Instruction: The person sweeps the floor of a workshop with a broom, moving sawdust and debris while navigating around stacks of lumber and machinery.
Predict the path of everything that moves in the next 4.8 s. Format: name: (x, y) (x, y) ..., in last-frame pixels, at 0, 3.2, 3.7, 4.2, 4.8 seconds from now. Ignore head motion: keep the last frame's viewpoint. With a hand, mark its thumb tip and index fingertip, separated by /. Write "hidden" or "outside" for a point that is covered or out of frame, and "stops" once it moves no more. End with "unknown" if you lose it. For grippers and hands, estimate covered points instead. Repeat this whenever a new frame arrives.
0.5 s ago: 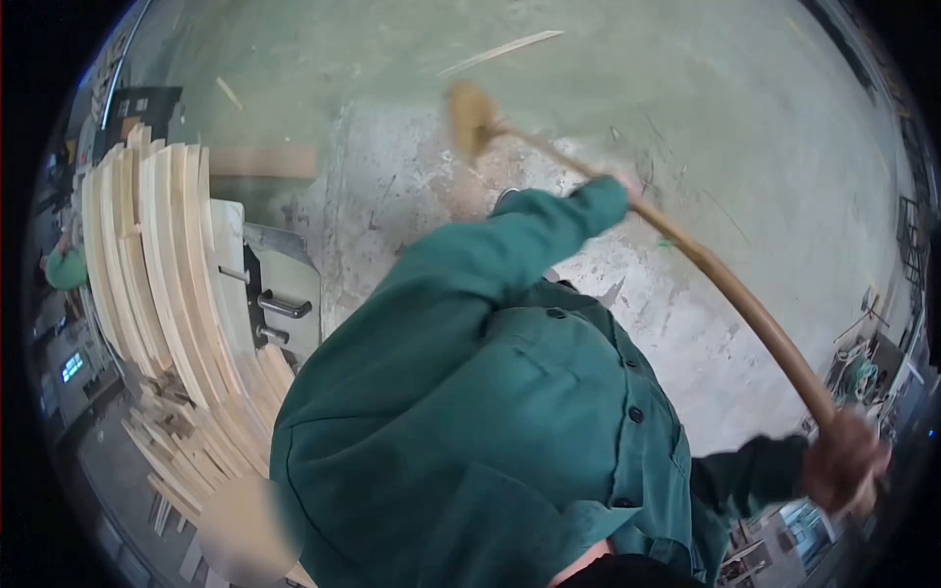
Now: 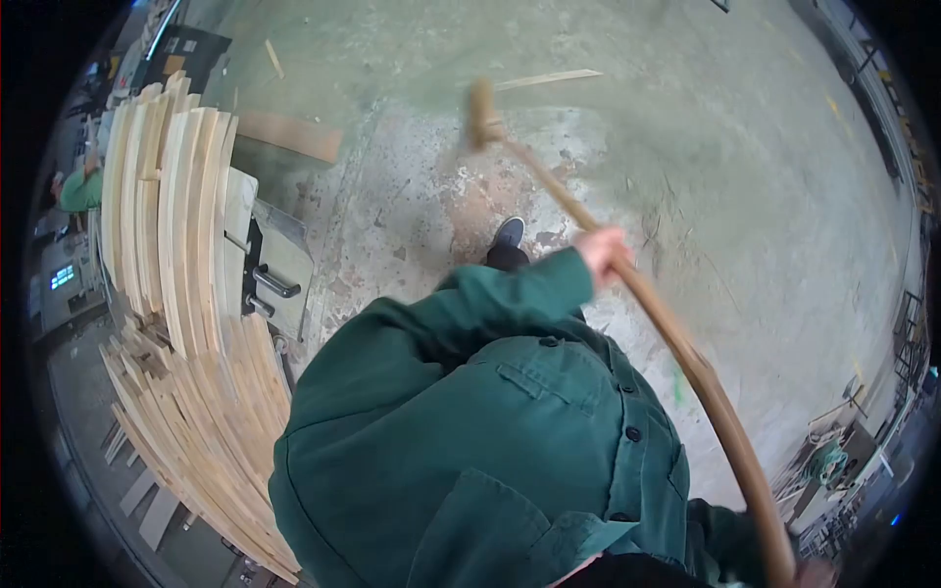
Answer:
straw broom with bamboo handle: (632, 279) (755, 379) (738, 365) (660, 225) (407, 3)
left hand: (620, 229)/(618, 240) (752, 342)/(748, 348) (741, 329)/(739, 338) unknown

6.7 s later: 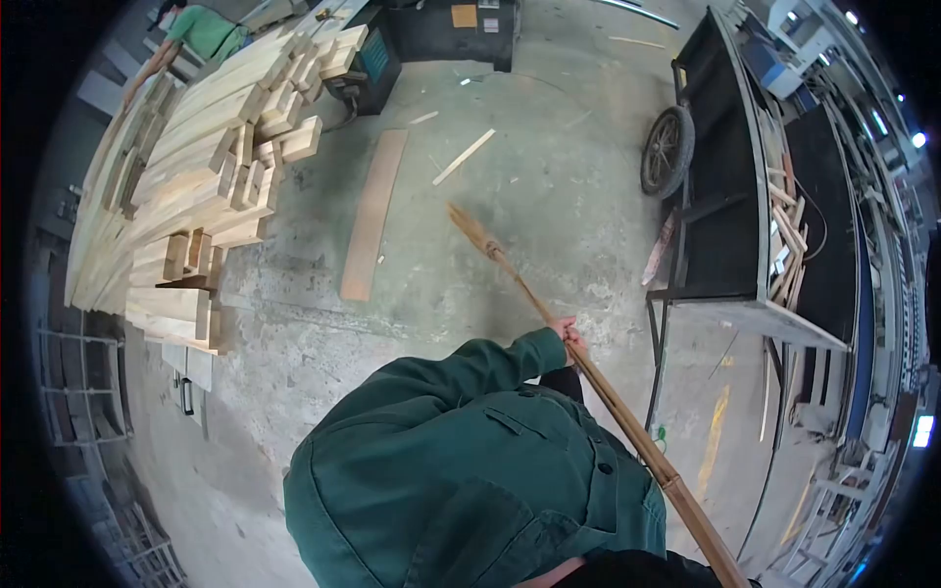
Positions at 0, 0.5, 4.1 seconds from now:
straw broom with bamboo handle: (591, 375) (709, 195) (461, 18)

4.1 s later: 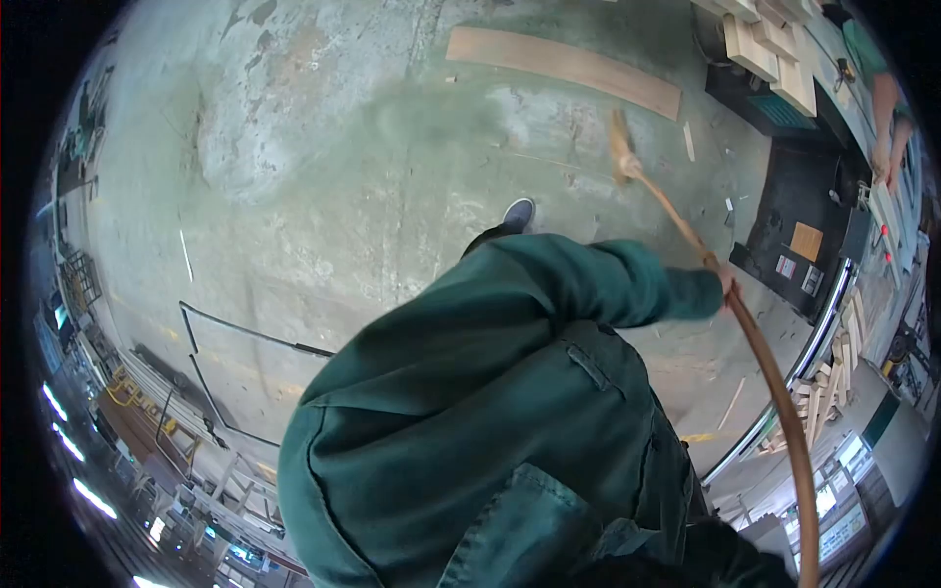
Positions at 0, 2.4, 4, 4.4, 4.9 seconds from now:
straw broom with bamboo handle: (738, 309) (389, 439) (399, 401) (340, 422) (397, 423)
left hand: (710, 265)/(713, 274) (449, 362)/(450, 365) (429, 323)/(434, 328) (381, 357)/(383, 358) (483, 365)/(480, 370)

